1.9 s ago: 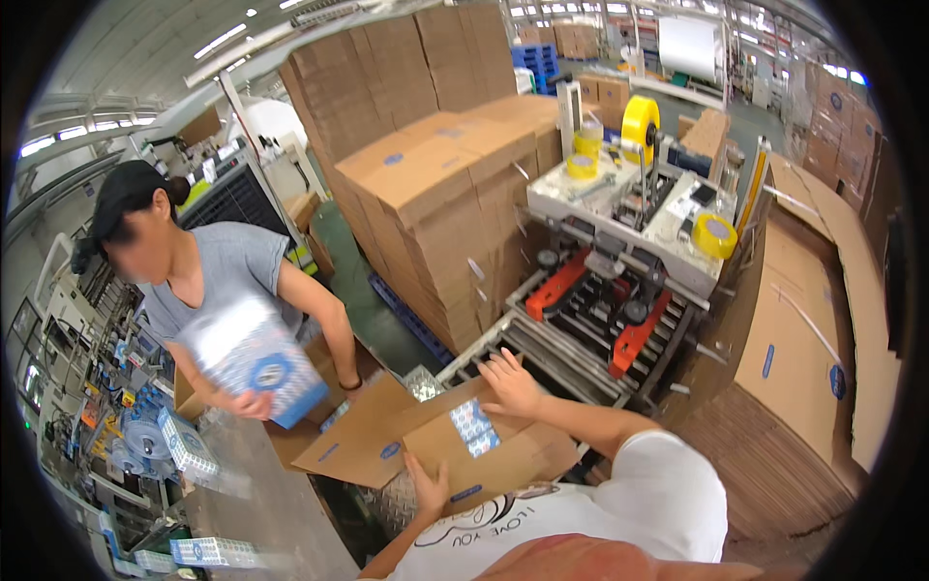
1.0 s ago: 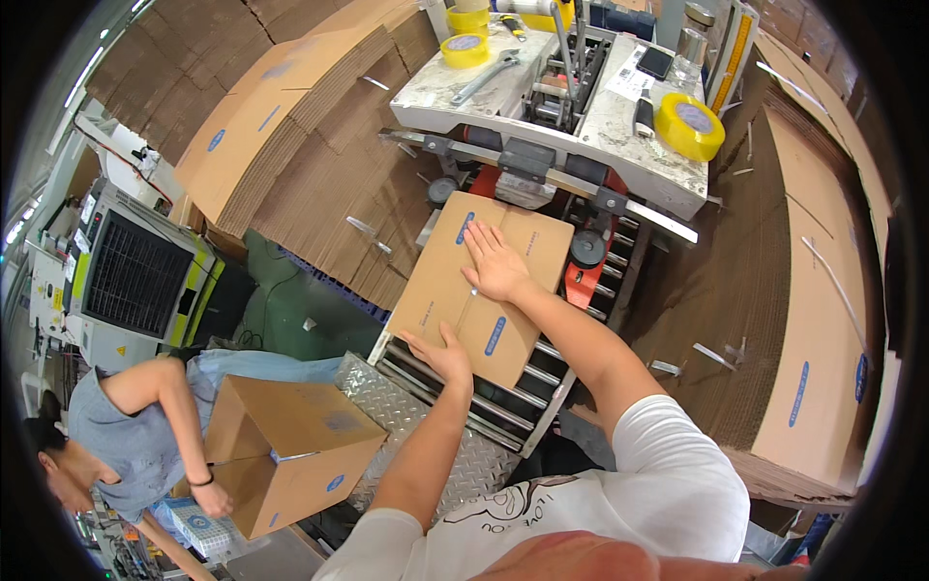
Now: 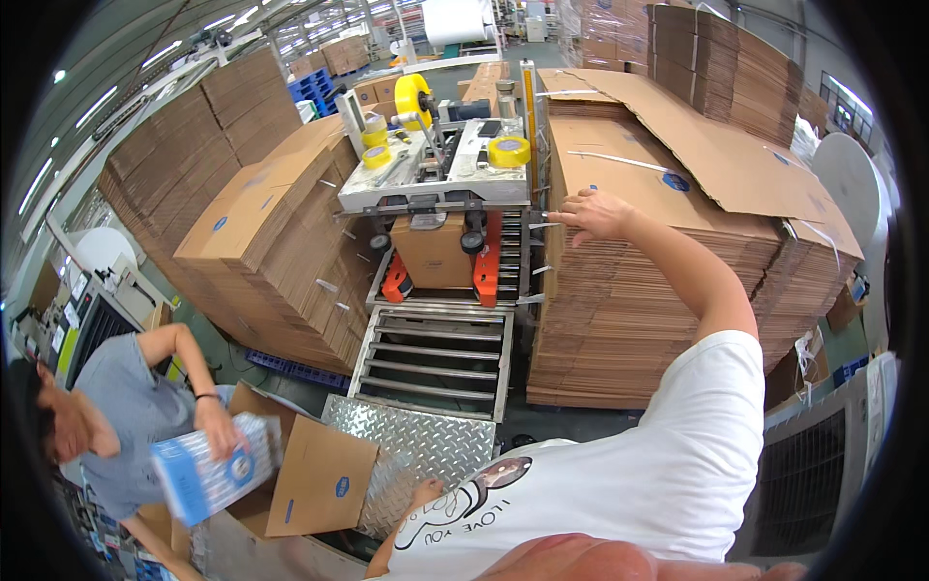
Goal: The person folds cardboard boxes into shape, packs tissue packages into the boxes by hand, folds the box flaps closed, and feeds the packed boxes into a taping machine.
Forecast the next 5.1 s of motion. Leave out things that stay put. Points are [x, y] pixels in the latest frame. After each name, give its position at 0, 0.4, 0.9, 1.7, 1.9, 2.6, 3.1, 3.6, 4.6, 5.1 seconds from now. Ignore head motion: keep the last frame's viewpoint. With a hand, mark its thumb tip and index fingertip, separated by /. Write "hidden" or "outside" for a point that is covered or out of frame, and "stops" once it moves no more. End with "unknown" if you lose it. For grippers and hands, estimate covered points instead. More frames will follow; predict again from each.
brown cardboard box: [631, 171] [621, 158] [549, 274] [389, 441] [363, 464] [379, 448] [384, 451] [374, 439] [418, 451] [383, 503]
left hand: [443, 483]/[437, 483] [444, 496]/[438, 495] [446, 432]/[395, 404] [346, 474]/[337, 478] [291, 508]/[282, 506] [368, 492]/[323, 487] [331, 505]/[306, 507] [363, 558]/[373, 534] [437, 508]/[428, 520] outside
right hand: [576, 241]/[553, 213] [572, 210]/[550, 177] [511, 421]/[494, 408] [417, 337]/[425, 298] [412, 365]/[379, 325] [355, 430]/[303, 420] [378, 391]/[371, 372] [417, 342]/[409, 344] [440, 402]/[416, 373] [421, 458]/[382, 446]

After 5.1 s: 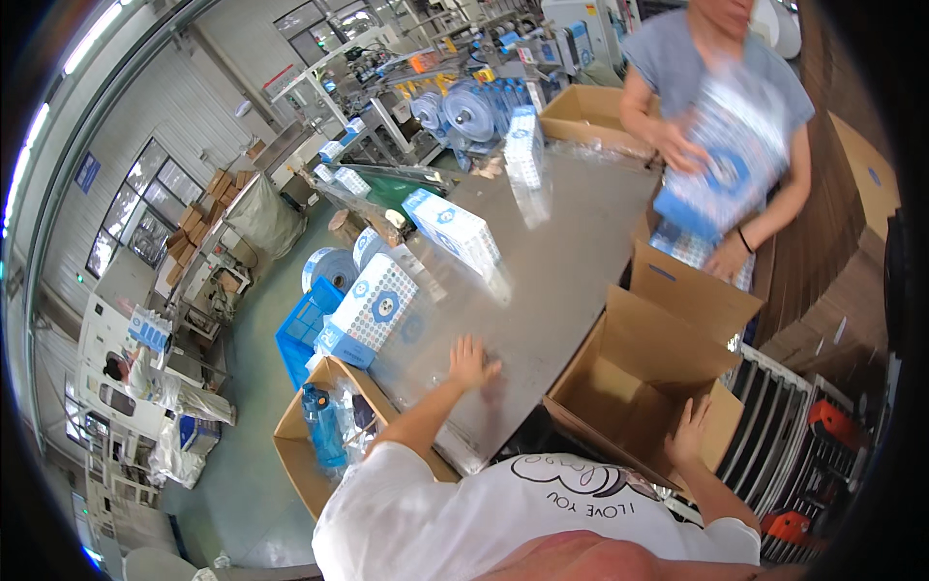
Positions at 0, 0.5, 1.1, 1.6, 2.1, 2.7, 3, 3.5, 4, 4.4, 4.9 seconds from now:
brown cardboard box: [646, 385] [595, 357] stops
blue and white tissue pack: [453, 232] [404, 233] [432, 280] [395, 345] [286, 287] [387, 258] [610, 411] [620, 427] hidden hidden hidden
blue and white tissue pack: [351, 182] [351, 182] [351, 182] [351, 182] [426, 231] [461, 246] [519, 270] [596, 390] hidden hidden hidden
blue and white tissue pack: hidden hidden [280, 222] [280, 222] [280, 222] [280, 222] [280, 222] [280, 222] [419, 229] [370, 287] [359, 296]
blue and white tissue pack: hidden hidden hidden hidden hidden [356, 182] [356, 182] [356, 182] [356, 182] [356, 182] [469, 249]
left hand: [495, 363]/[479, 340] [503, 386]/[485, 363] [502, 385]/[483, 361] [484, 358]/[487, 315] [351, 306]/[359, 296] [493, 292]/[499, 271] [618, 437]/[658, 411] [607, 445]/[607, 444] [480, 374]/[479, 356] [476, 323]/[485, 278] [468, 333]/[466, 294]
right hand: [672, 429]/[698, 394] [483, 253]/[479, 226] [527, 298]/[519, 266] [519, 343]/[497, 305] [495, 258]/[484, 230] [543, 275]/[544, 222] [674, 341]/[664, 260] [618, 420]/[613, 395] [466, 250]/[465, 212] [506, 295]/[482, 275] [504, 266]/[481, 229]

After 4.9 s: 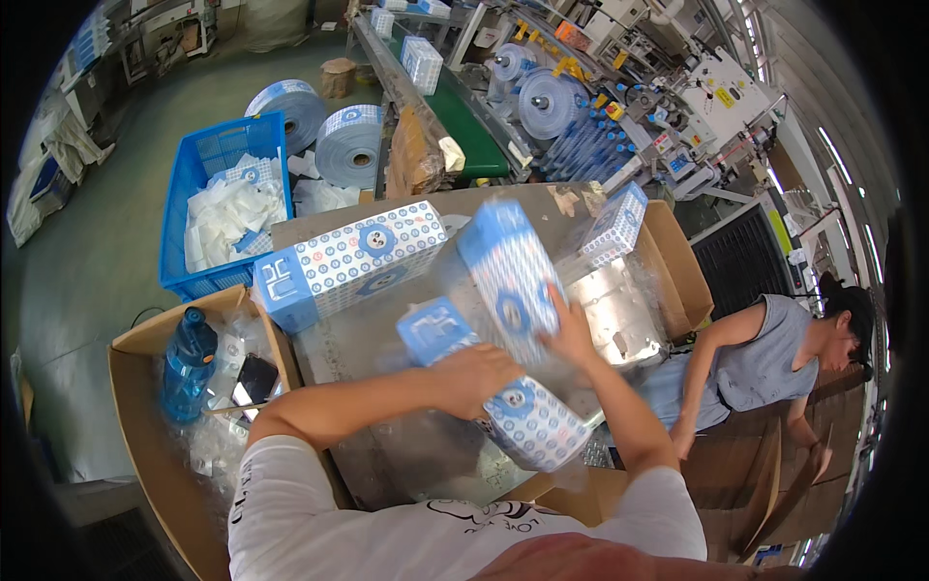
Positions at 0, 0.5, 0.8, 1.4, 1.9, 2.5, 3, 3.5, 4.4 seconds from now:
blue and white tissue pack: [493, 385] [559, 328] [661, 548] [528, 546] hidden hidden [508, 535] [508, 535] hidden
blue and white tissue pack: [515, 283] [552, 437] [699, 441] [530, 490] hidden hidden [552, 532] [552, 532] hidden
left hand: [485, 412]/[521, 375] [493, 294]/[532, 298] [583, 537]/[632, 490] [518, 569]/[533, 541] [290, 408]/[297, 391] [337, 429]/[344, 420] [352, 443]/[348, 433] [543, 498]/[539, 489] [429, 429]/[420, 391]
right hand: [537, 336]/[552, 283] [552, 396]/[583, 348] [710, 481]/[760, 435] [529, 501]/[539, 472] [384, 425]/[381, 408] [352, 478]/[363, 463] [540, 488]/[543, 487] [583, 511]/[586, 501] [455, 469]/[465, 415]

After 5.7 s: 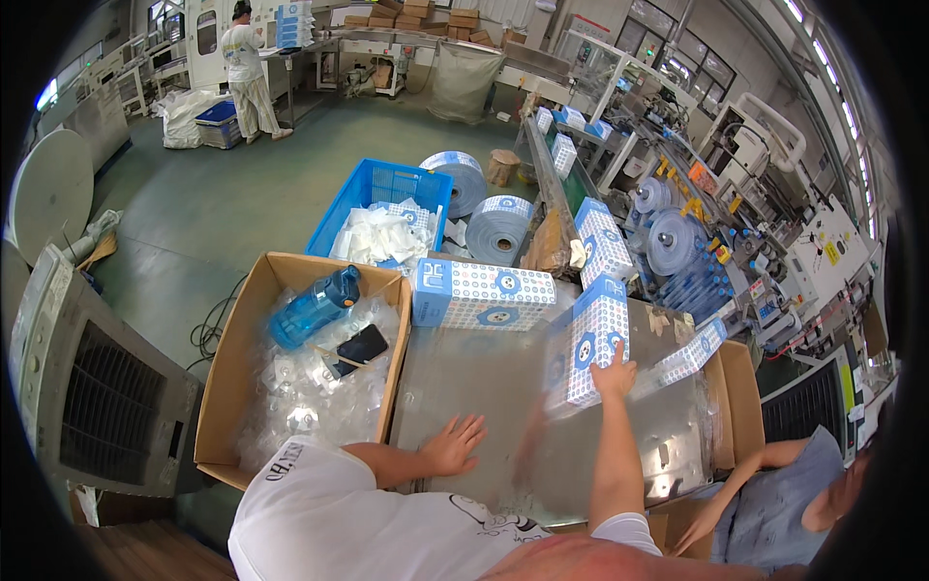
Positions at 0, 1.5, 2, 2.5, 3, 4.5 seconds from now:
brown cardboard box: [668, 530] [668, 530] [668, 530] [668, 530] outside outside
blue and white tissue pack: [595, 341] [575, 338] [532, 580] [513, 579] outside hidden
blue and white tissue pack: [602, 240] [572, 483] outside outside [554, 580] hidden
left hand: [476, 459]/[482, 429] [533, 317]/[560, 324] [520, 578]/outside [511, 576]/outside [562, 526]/[567, 513] outside/[585, 566]
right hand: [593, 366]/[623, 341] [568, 455]/[610, 425] outside outside outside outside

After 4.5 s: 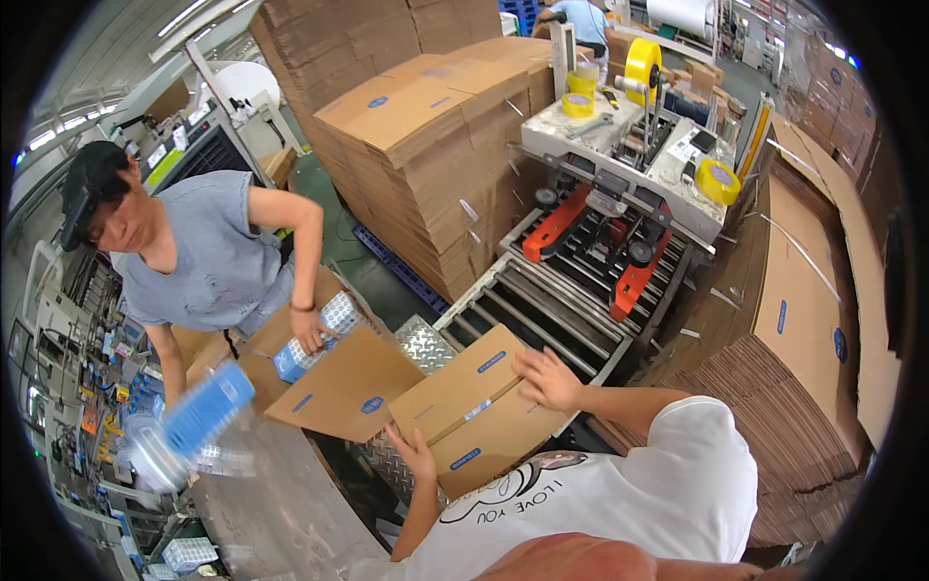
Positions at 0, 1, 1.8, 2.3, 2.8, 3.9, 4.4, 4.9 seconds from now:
brown cardboard box: [472, 414] [589, 246] [615, 259] hidden hidden hidden hidden hidden
brown cardboard box: [806, 320] [806, 320] [824, 302] [670, 478] [502, 419] [481, 433] [463, 436] [417, 428]
left hand: [411, 432]/[380, 426] [534, 285]/[514, 293] [467, 459]/[461, 452] [471, 422]/[408, 380] [440, 467]/[416, 460] [415, 452]/[421, 437] [404, 440]/[401, 446] [330, 426]/[328, 430]
right hand: [524, 392]/[517, 364] [552, 329]/[550, 306] [779, 288]/[783, 250] [674, 541]/[661, 543] [567, 304]/[602, 284] [563, 322]/[560, 334] [567, 323]/[565, 331] [542, 367]/[554, 361]

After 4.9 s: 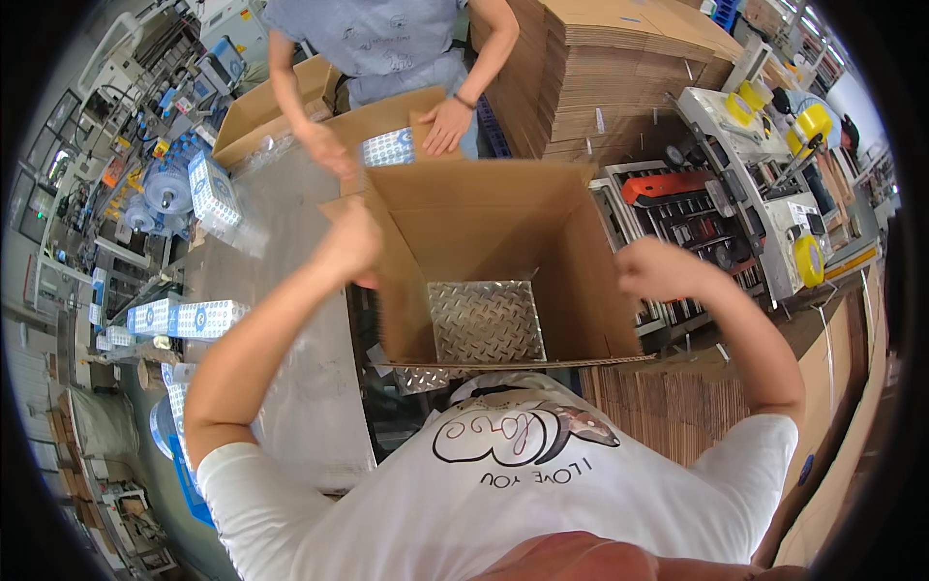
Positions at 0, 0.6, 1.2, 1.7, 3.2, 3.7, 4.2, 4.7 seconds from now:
brown cardboard box: [493, 261] [544, 285] [543, 272] [494, 270] [446, 318] [457, 306] stops
blue and white tissue pack: [189, 320] [189, 320] [189, 320] [189, 320] [189, 320] [210, 391] [218, 406] [484, 349]
blue and white tissue pack: [119, 336] [119, 336] [119, 336] [119, 336] [119, 336] [119, 336] [178, 358] [416, 313]
left hand: [392, 222]/[385, 227] [474, 308]/[470, 277] [493, 271]/[462, 234] [431, 247]/[405, 225] [375, 321]/[381, 294] [284, 375]/[270, 334] [282, 381]/[253, 350] [465, 367]/[470, 333]
right hand: [622, 279]/[633, 282] [543, 379]/[527, 343] [590, 280]/[579, 214] [607, 214]/[616, 197] [518, 315]/[533, 279] [304, 284]/[290, 258] [277, 282]/[235, 246] [474, 321]/[440, 275]

